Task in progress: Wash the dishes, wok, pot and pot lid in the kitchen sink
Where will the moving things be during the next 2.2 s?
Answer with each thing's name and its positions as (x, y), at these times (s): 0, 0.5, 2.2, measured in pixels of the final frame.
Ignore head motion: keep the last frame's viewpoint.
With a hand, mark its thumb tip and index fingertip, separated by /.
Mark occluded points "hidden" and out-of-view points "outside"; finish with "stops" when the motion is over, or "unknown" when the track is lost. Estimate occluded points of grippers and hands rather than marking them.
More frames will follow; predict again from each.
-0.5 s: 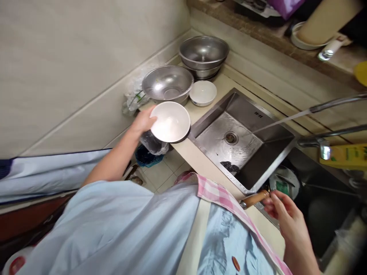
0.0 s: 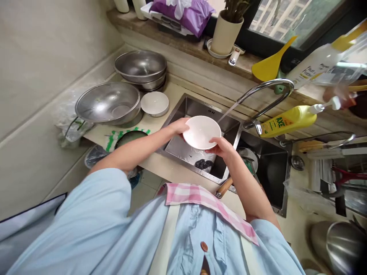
large white bowl: (202, 132) (227, 123) (220, 125)
left hand: (200, 125)/(198, 121) (215, 122)/(212, 124) (220, 117)/(220, 117)
right hand: (208, 141)/(209, 131) (231, 130)/(237, 120) (245, 143)/(245, 143)

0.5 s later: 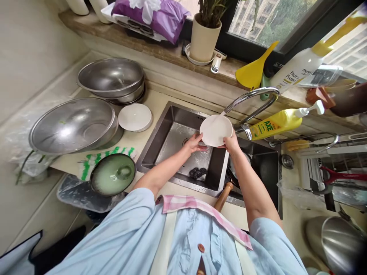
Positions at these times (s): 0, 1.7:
left hand: (204, 131)/(201, 132) (209, 124)/(209, 123)
right hand: (221, 137)/(226, 126) (237, 152)/(236, 151)

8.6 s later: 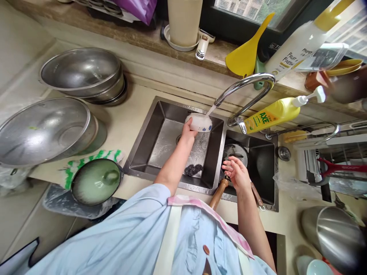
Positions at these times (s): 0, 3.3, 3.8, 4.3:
green bowl with black outside: (96, 181) (99, 180) (129, 165) (199, 134)
left hand: (196, 117)/(196, 116) (82, 181)/(64, 183) (124, 176)/(117, 161) (185, 133)/(183, 130)

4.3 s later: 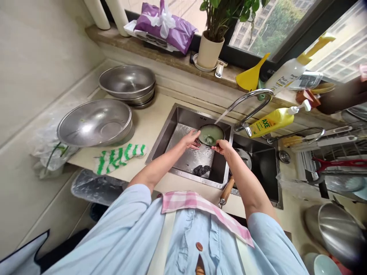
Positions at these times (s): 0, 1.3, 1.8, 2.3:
green bowl with black outside: (211, 135) (215, 127) (211, 130) (214, 131)
left hand: (201, 133)/(197, 131) (200, 122)/(200, 122) (209, 141)/(206, 139) (213, 122)/(213, 123)
right hand: (213, 142)/(214, 139) (219, 132)/(221, 130) (215, 132)/(218, 133) (235, 138)/(234, 140)

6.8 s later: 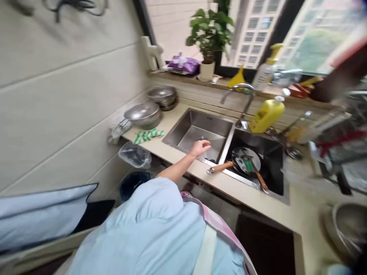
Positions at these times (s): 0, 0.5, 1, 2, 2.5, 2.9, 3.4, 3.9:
perforated steel colander: (142, 113) (135, 110) (127, 104) (180, 115) (177, 113) (186, 112) (181, 109) (182, 107)
left hand: (211, 146)/(210, 145) (138, 116)/(139, 123) (135, 120)/(131, 117) (177, 134)/(174, 123) (173, 132)/(169, 123) (178, 132)/(174, 122) (174, 128)/(168, 114) (175, 127)/(169, 114)

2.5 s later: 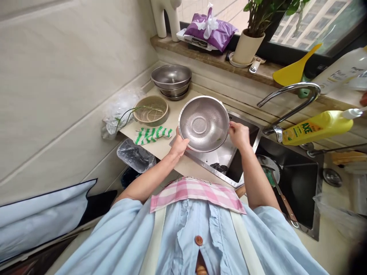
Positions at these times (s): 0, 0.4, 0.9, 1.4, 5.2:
perforated steel colander: (204, 124) (219, 123) (212, 119) (217, 119) hidden
wide steel basin: (171, 76) (171, 76) (171, 76) (171, 76) (209, 137)
left hand: (191, 141)/(183, 125) (197, 143)/(191, 125) (193, 138)/(185, 115) (193, 135)/(187, 117) (227, 151)/(235, 155)
right hand: (228, 127)/(224, 126) (204, 135)/(196, 132) (218, 137)/(210, 136) (217, 144)/(211, 145) unknown

